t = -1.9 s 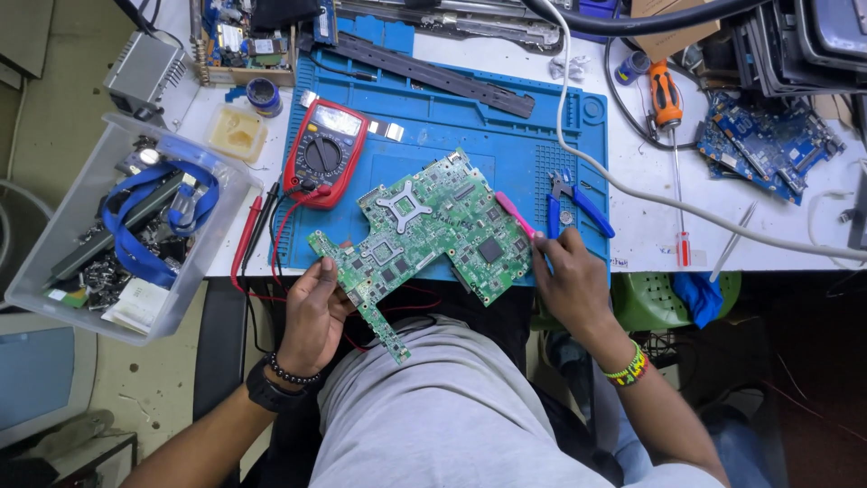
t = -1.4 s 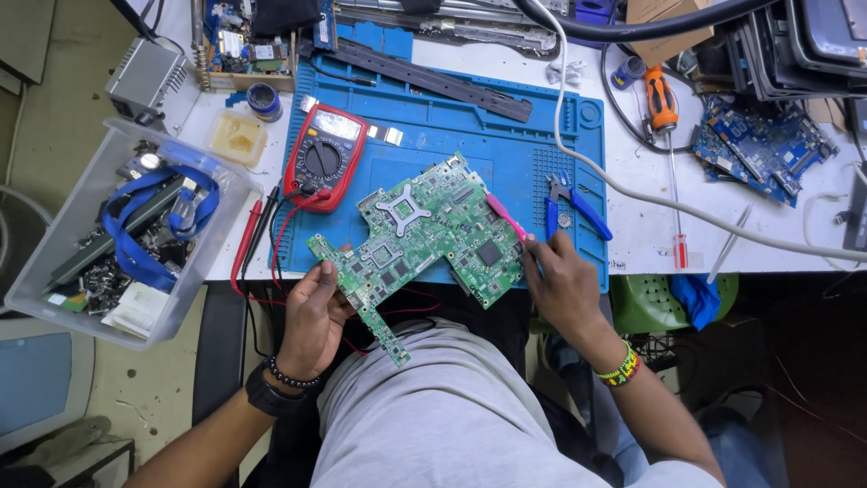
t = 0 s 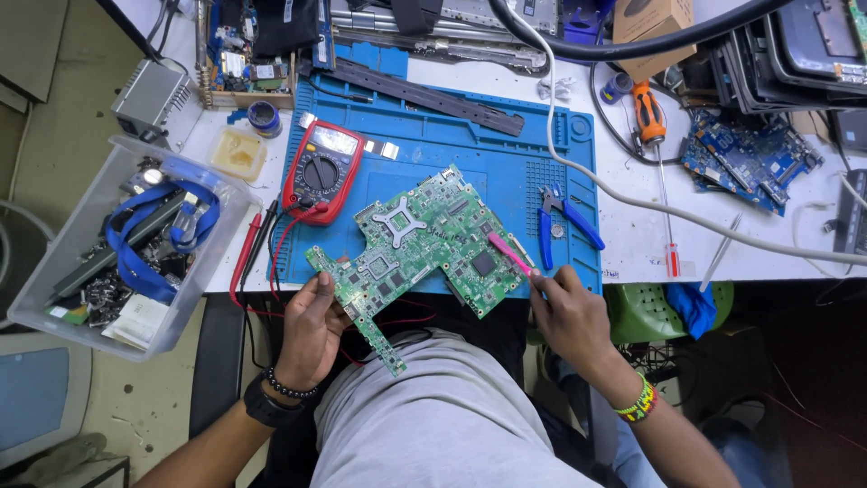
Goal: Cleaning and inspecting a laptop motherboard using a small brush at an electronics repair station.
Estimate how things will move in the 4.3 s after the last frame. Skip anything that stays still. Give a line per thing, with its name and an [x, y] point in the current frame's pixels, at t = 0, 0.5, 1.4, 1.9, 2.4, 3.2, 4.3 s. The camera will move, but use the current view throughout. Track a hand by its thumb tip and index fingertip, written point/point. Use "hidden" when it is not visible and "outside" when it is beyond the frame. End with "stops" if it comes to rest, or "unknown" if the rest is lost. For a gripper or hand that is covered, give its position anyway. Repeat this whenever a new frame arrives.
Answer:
pink toothbrush: [515, 259] [520, 260] [519, 262] [527, 264] [521, 271] [522, 261] [551, 298]
right hand: [532, 285]/[536, 288] [537, 285]/[541, 288] [536, 289]/[541, 292] [543, 289]/[547, 291] [538, 295]/[542, 300] [535, 287]/[539, 289] [570, 318]/[568, 301]

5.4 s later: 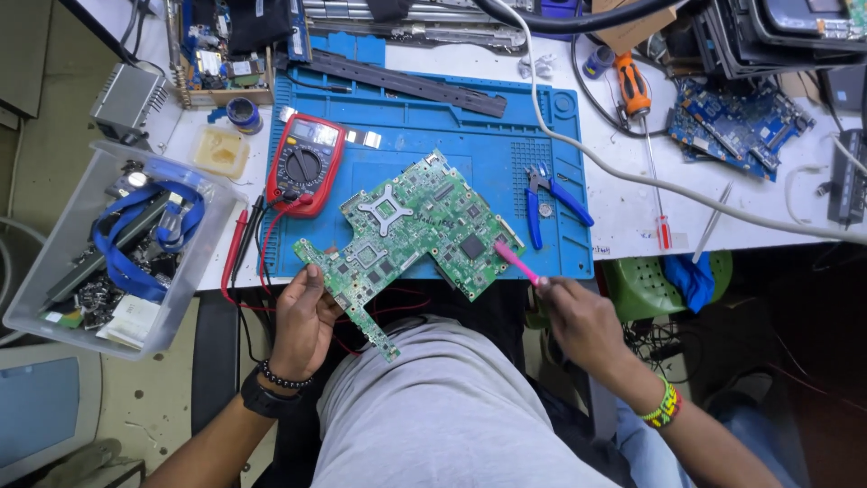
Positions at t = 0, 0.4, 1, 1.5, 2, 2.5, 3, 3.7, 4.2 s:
pink toothbrush: [522, 267] [506, 282] [509, 284] [524, 261] [515, 280] [493, 305] [476, 291] [464, 263] [465, 266]
left hand: [313, 270]/[325, 281] [313, 271]/[324, 281] [314, 269]/[329, 258] [313, 264]/[324, 280] [312, 265]/[325, 277] [312, 264]/[329, 247] [310, 266]/[325, 276] stops
right hand: [545, 298]/[546, 297] [528, 313]/[532, 312] [535, 313]/[531, 302] [545, 290]/[547, 289] [539, 310]/[541, 306] [526, 332]/[516, 314] [505, 317]/[504, 314] [493, 289]/[488, 283] [500, 296]/[490, 288]

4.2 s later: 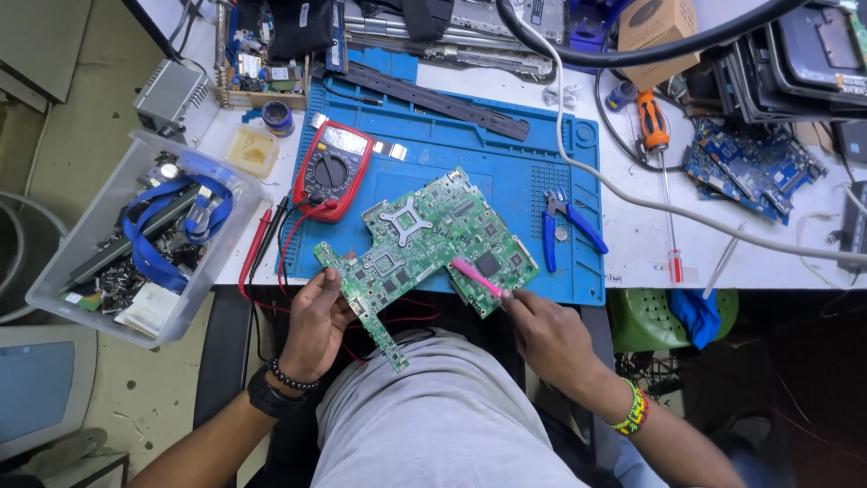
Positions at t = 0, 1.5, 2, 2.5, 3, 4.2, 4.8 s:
pink toothbrush: [482, 282] [544, 286] [557, 288] [544, 291] [541, 293] [535, 281] [554, 241]
right hand: [516, 314]/[506, 306] [566, 316]/[567, 318] [579, 317]/[578, 319] [569, 323]/[569, 323] [564, 327]/[563, 327] [561, 305]/[559, 307] [576, 265]/[574, 260]

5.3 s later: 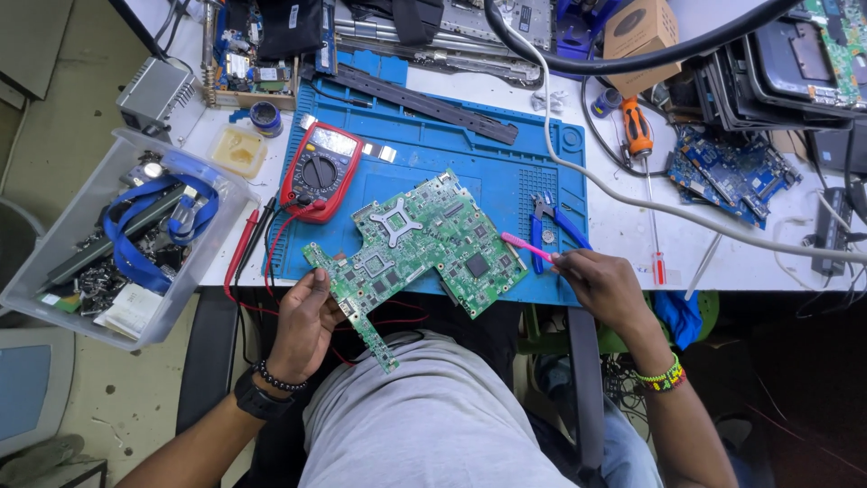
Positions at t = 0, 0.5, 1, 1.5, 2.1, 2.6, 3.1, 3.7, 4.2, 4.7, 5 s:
green laptop motherboard: [419, 249] [419, 249] [417, 250] [417, 251] [417, 250] [417, 251] [417, 255] [407, 255] [408, 255] [407, 256] [409, 264]
pink toothbrush: [532, 249] [542, 255] [534, 245] [537, 253] [492, 204] [467, 172] [465, 197] [395, 226] [410, 225] [402, 241] [407, 277]
left hand: [321, 268]/[337, 277] [321, 272]/[333, 281] [322, 265]/[337, 274] [322, 262]/[335, 273] [323, 263]/[334, 272] [325, 265]/[338, 275] [327, 267]/[341, 278] [326, 268]/[347, 275] [329, 268]/[349, 274] [326, 268]/[348, 271] [319, 266]/[321, 294]
right hand: [554, 267]/[555, 267] [568, 271]/[568, 274] [558, 261]/[557, 263] [565, 269]/[561, 271] [518, 219]/[517, 225] [491, 185]/[492, 192] [490, 220]/[486, 222] [422, 259]/[421, 253] [440, 253]/[438, 249] [429, 285]/[427, 263] [439, 318]/[429, 289]

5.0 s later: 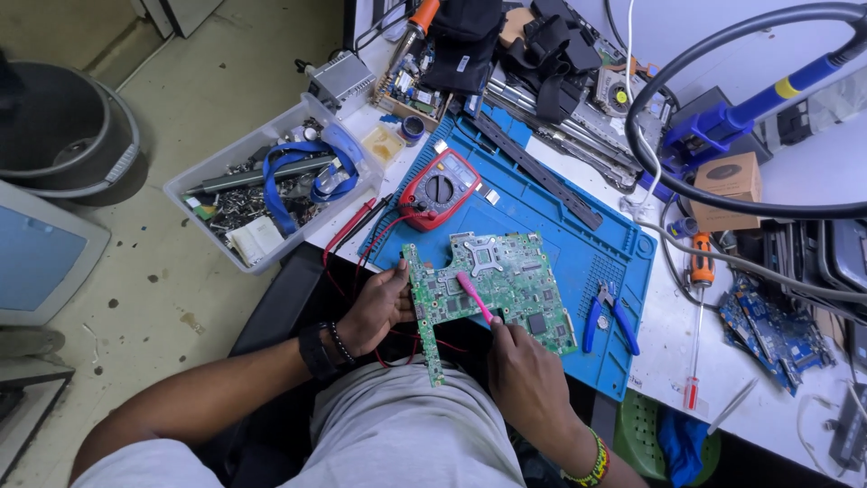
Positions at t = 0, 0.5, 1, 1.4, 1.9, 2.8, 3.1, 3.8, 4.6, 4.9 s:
green laptop motherboard: [485, 290] [485, 288] [483, 287] [484, 286] [484, 288] [488, 288] [501, 283] [508, 283] [501, 281] [499, 282]
pink toothbrush: [478, 301] [455, 286] [445, 305] [426, 262] [431, 285] [459, 304] [525, 311] [518, 314] [507, 300] [515, 294]
left hand: [407, 261]/[398, 286] [410, 263]/[424, 270] [410, 261]/[430, 264] [406, 263]/[420, 270] [406, 266]/[409, 278] [404, 259]/[427, 259] [425, 239]/[425, 266] [426, 244]/[433, 267] stops
right hand: [495, 348]/[494, 319] [474, 328]/[471, 307] [472, 351]/[464, 321] [449, 308]/[444, 282] [455, 332]/[450, 301] [479, 352]/[477, 323] [535, 357]/[536, 335] [521, 360]/[524, 338] [514, 348]/[519, 333] [525, 337]/[526, 328]

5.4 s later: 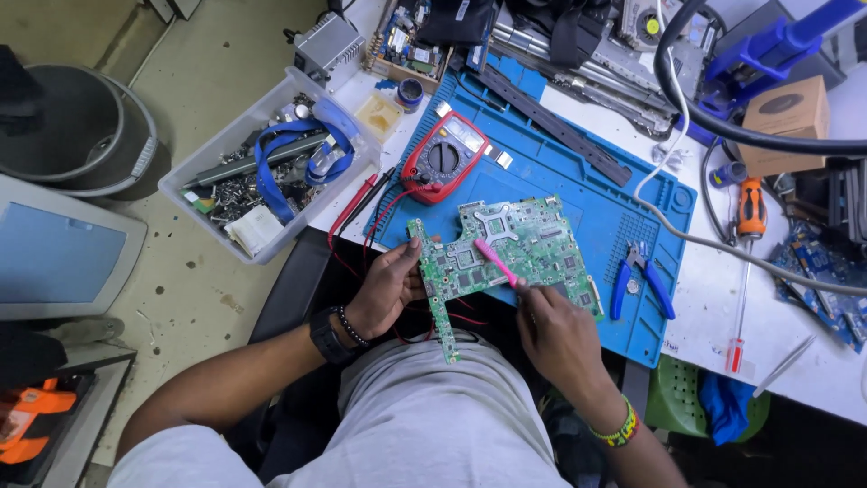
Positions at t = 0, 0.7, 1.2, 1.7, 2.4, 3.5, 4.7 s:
pink toothbrush: [500, 264] [499, 239] [501, 242] [500, 235] [517, 250] [461, 320] [581, 338]
right hand: [519, 310]/[519, 297] [516, 283]/[514, 267] [516, 288]/[516, 271] [514, 281]/[514, 264] [529, 293]/[530, 277] [489, 366]/[484, 339] [601, 375]/[603, 373]

